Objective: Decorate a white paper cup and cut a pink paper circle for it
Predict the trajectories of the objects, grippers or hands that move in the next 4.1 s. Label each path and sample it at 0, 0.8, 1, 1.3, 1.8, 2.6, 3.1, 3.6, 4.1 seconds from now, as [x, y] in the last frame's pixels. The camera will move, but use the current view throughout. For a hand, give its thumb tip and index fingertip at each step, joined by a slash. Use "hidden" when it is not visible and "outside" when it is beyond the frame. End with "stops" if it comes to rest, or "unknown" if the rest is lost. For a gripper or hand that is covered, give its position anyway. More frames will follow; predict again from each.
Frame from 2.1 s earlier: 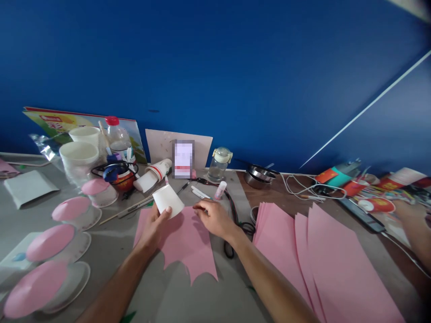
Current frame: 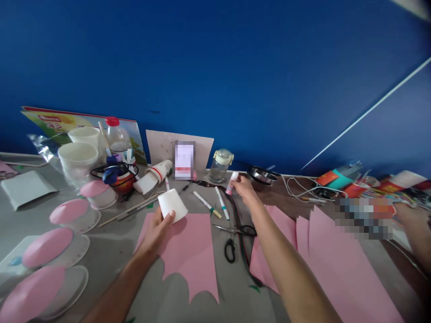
white paper cup: [172, 205] [173, 205] [174, 206] [183, 212] [181, 213] [188, 221] [185, 223] stops
left hand: [174, 210]/[175, 205] [175, 210]/[176, 206] [174, 211]/[176, 206] [189, 223]/[183, 206] [179, 215]/[182, 204] [189, 230]/[182, 203] stops

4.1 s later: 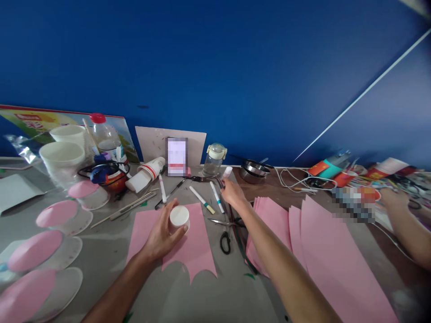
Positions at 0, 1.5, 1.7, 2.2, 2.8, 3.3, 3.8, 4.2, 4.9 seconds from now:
white marker with teal band: [199, 196] [199, 196] [199, 196] [199, 196] [199, 196] [198, 197] [171, 205] [165, 214] [150, 207]
pale yellow marker cap: [211, 210] [211, 210] [211, 210] [211, 210] [211, 210] [204, 217] [194, 226] [183, 237] [199, 207]
dark lanyard strap: [230, 212] [205, 197] [206, 199] [203, 202] [227, 186] [228, 191] stops
left hand: [184, 223]/[177, 201] [184, 221]/[177, 200] [184, 221]/[177, 200] [184, 222]/[177, 201] [184, 222]/[177, 201] [184, 223]/[177, 201] [161, 214]/[168, 199] [165, 217]/[170, 215] [148, 204]/[155, 202]
right hand: [223, 190]/[222, 181] [212, 174]/[216, 163] [211, 185]/[213, 169] [214, 227]/[212, 226] [237, 180]/[241, 169] [208, 207]/[206, 206] [190, 219]/[185, 218] [176, 235]/[181, 251] [197, 207]/[191, 207]

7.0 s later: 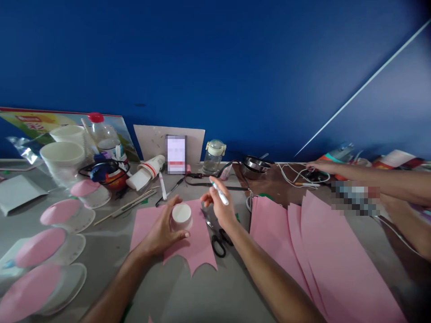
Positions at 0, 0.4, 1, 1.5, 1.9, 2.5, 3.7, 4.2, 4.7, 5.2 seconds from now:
white paper cup: [182, 216] [180, 212] [182, 208] [181, 208] [178, 205] [187, 198] [188, 202] [192, 203] stops
white marker with teal band: [220, 193] [205, 205] [206, 204] [205, 204] [210, 200] [219, 194] [210, 221] stops
left hand: [189, 229]/[178, 196] [185, 220]/[179, 200] [185, 216]/[178, 198] [185, 216]/[178, 199] [183, 213]/[173, 198] [192, 205]/[182, 192] [192, 208]/[185, 196] stops
right hand: [212, 186]/[207, 180] [200, 208]/[194, 198] [201, 210]/[195, 198] [201, 210]/[195, 199] [205, 199]/[198, 195] [214, 198]/[209, 187] [208, 226]/[201, 217] [208, 228]/[199, 215] stops

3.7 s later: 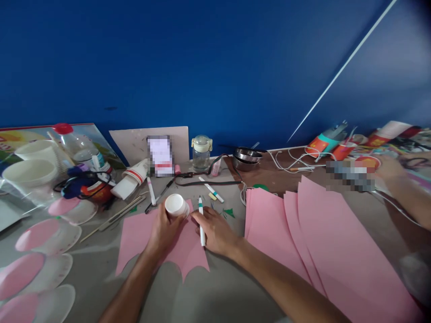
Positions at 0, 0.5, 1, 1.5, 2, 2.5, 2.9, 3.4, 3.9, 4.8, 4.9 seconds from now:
white paper cup: [176, 206] [179, 208] [180, 207] [180, 206] [180, 206] [181, 206] [180, 207] [159, 199] [166, 205] stops
white marker with teal band: [201, 223] [202, 225] [202, 225] [202, 225] [202, 226] [202, 225] [202, 226] [202, 226] [202, 223] [194, 186] [192, 186]
left hand: [183, 212]/[174, 200] [184, 214]/[175, 202] [183, 213]/[174, 200] [184, 213]/[175, 201] [184, 213]/[175, 202] [184, 213]/[176, 202] [185, 214]/[176, 202] [157, 203]/[159, 198] [163, 205]/[170, 201] [157, 202]/[170, 200] [159, 202]/[170, 199]
right hand: [200, 228]/[192, 220] [200, 231]/[190, 218] [199, 230]/[190, 218] [200, 230]/[190, 216] [199, 231]/[190, 217] [199, 231]/[190, 217] [199, 231]/[190, 217] [199, 233]/[191, 222] [199, 230]/[190, 214] [194, 180]/[183, 177] [190, 180]/[181, 178]

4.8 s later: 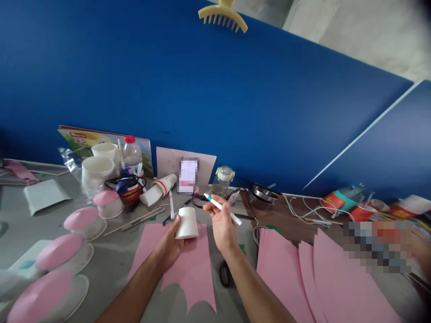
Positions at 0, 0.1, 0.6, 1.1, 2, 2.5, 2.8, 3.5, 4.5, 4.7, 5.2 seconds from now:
white marker with teal band: [223, 209] [220, 208] [219, 214] [219, 215] [218, 218] [218, 218] [217, 218] [217, 218] [215, 220] stops
left hand: [181, 215]/[191, 216] [183, 216]/[191, 216] [186, 217]/[191, 213] [188, 217]/[193, 214] [190, 219]/[194, 216] [190, 219]/[194, 215] [190, 220]/[195, 215] [192, 224]/[196, 214] stops
right hand: [225, 204]/[213, 198] [221, 203]/[211, 199] [210, 209]/[208, 210] [214, 209]/[207, 211] [207, 211]/[206, 212] [207, 212]/[205, 213] [207, 212]/[204, 213] [207, 212]/[204, 214] [204, 214]/[201, 217] stops

